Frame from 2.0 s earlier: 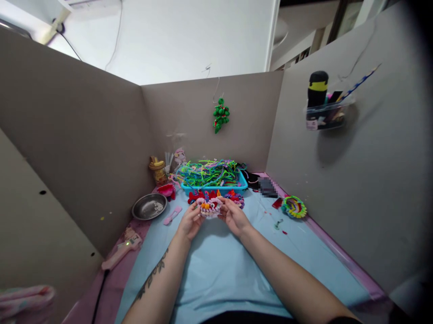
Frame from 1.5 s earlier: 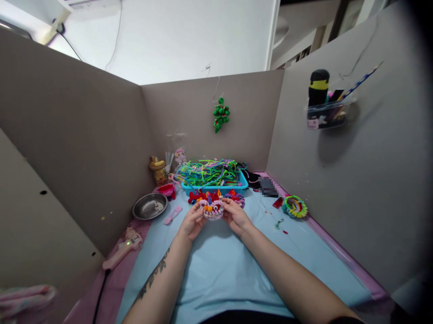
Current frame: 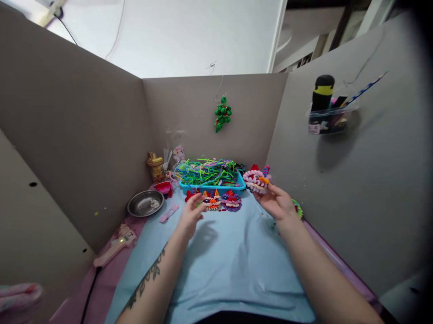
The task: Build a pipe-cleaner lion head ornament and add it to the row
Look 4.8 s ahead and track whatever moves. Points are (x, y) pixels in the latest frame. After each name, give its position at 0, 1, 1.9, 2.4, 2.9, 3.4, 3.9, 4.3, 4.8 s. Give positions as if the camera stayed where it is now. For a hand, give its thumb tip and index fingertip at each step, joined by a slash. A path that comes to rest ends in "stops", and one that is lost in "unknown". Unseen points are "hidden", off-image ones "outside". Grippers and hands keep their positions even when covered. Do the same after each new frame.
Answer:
pink pipe-cleaner lion head: (256, 180) (261, 195) (263, 197) (262, 197) (258, 198) (252, 199) (224, 193) (218, 193) (195, 203)
green and red pipe-cleaner lion head: (191, 196) (191, 196) (194, 197) (184, 194) (181, 196) stops
orange and cream pipe-cleaner lion head: (212, 202) (212, 202) (212, 202) (212, 202) (214, 195) (206, 193) (209, 197) (217, 205) (218, 199)
right hand: (266, 182)/(268, 178) (268, 197)/(272, 194) (271, 200)/(275, 196) (269, 200)/(273, 196) (266, 201)/(269, 196) (260, 202)/(262, 196) (231, 192)/(232, 185) (226, 191)/(227, 185) (196, 202)/(201, 198)

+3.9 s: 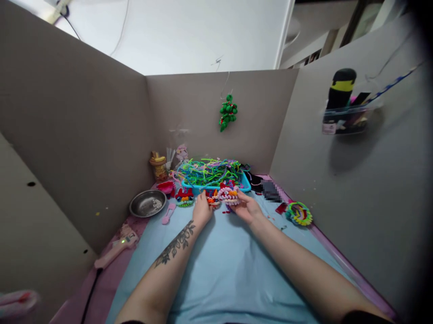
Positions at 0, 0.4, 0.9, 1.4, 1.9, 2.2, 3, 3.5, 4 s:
pink pipe-cleaner lion head: (228, 195) (223, 195) (197, 205) (205, 210) (204, 201) (207, 203) (203, 201) stops
orange and cream pipe-cleaner lion head: (212, 200) (221, 208) (222, 201) stops
left hand: (211, 206)/(206, 191) (223, 208)/(218, 194) (190, 203)/(189, 193) (206, 217)/(199, 195) (207, 208)/(199, 193) (204, 210)/(209, 202) (183, 201)/(188, 197) (198, 207)/(203, 201) (189, 205)/(196, 200)
right hand: (236, 195)/(237, 188) (231, 193)/(232, 187) (199, 203)/(204, 200) (232, 213)/(233, 207) (240, 206)/(240, 204) (217, 206)/(212, 201) (232, 204)/(227, 199) (246, 197)/(240, 190) (243, 205)/(244, 195)

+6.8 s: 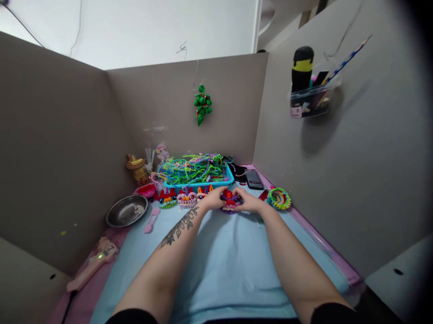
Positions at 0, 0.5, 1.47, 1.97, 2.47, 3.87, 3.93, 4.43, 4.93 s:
purple pipe-cleaner lion head: (231, 201) (228, 201) (225, 197) (226, 196) stops
small pink plastic tool: (152, 221) (152, 221) (152, 221) (152, 221) (152, 221) (128, 199) (129, 202) (131, 214) (131, 214)
left hand: (224, 203)/(228, 187) (219, 195)/(223, 194) (168, 196)/(170, 193) (143, 202)/(143, 199) (140, 202)/(140, 199) (129, 207)/(127, 210) (128, 207)/(123, 209) (160, 208)/(161, 209) (168, 214)/(174, 211)
right hand: (236, 209)/(233, 198) (235, 210)/(230, 198) (230, 205)/(227, 192) (229, 203)/(231, 194) (225, 204)/(228, 186) (225, 198)/(226, 186) (227, 197)/(227, 185) (224, 199)/(227, 186) (217, 206)/(215, 205)

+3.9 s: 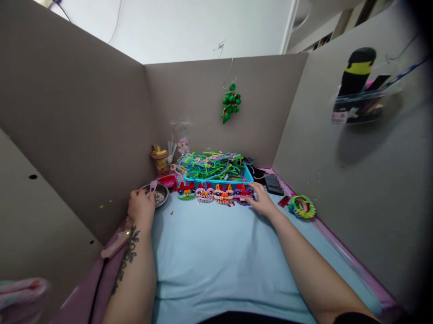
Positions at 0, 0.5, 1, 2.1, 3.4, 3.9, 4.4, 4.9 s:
small pink plastic tool: (153, 188) (152, 199) stops
tangled bunch of colorful pipe cleaners: (212, 167) (212, 167) (212, 167) (212, 167) (209, 168) (210, 157) (210, 166) (212, 164)
left hand: (153, 191)/(149, 193) (182, 197)/(183, 198) (188, 204)/(193, 202) (194, 206)/(196, 204) (190, 206)/(194, 204) (193, 201)/(196, 197) (196, 192)/(199, 190) (204, 161)/(208, 160)
right hand: (247, 196)/(248, 184) (243, 198)/(246, 186) (236, 204)/(233, 203) unknown

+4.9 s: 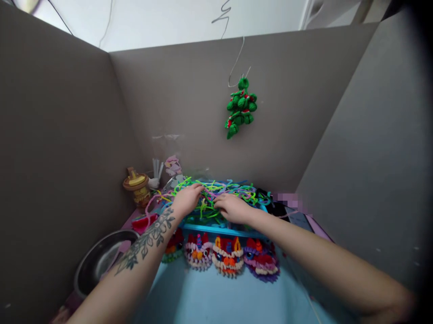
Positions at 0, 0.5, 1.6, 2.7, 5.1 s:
tangled bunch of colorful pipe cleaners: (211, 200) (211, 200) (206, 188) (209, 184) (211, 203)
left hand: (200, 195)/(205, 191) (198, 216)/(196, 222) (211, 196)/(205, 188) (213, 217)/(213, 213) (172, 202)/(172, 202)
right hand: (222, 211)/(214, 210) (225, 210)/(214, 210) (221, 182)/(212, 176) (230, 164)/(228, 158) (233, 179)/(233, 186)

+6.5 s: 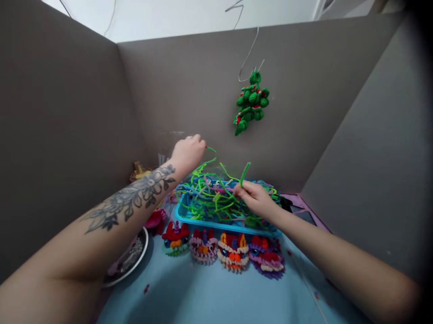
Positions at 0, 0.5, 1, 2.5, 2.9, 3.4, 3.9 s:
long green pipe cleaner: (242, 178) (253, 177) hidden (284, 165) (287, 182) (273, 209) (225, 301)
left hand: (199, 151)/(200, 153) (168, 183)/(173, 179) (182, 184)/(180, 183) (201, 187)/(201, 189) (224, 199)/(221, 205) (228, 226)/(232, 235) (184, 276)/(187, 279)
right hand: (236, 189)/(237, 198) (246, 186)/(245, 194) (221, 211)/(222, 215) (286, 164)/(268, 162) (293, 184)/(273, 187) (277, 210)/(263, 216) outside/(261, 307)

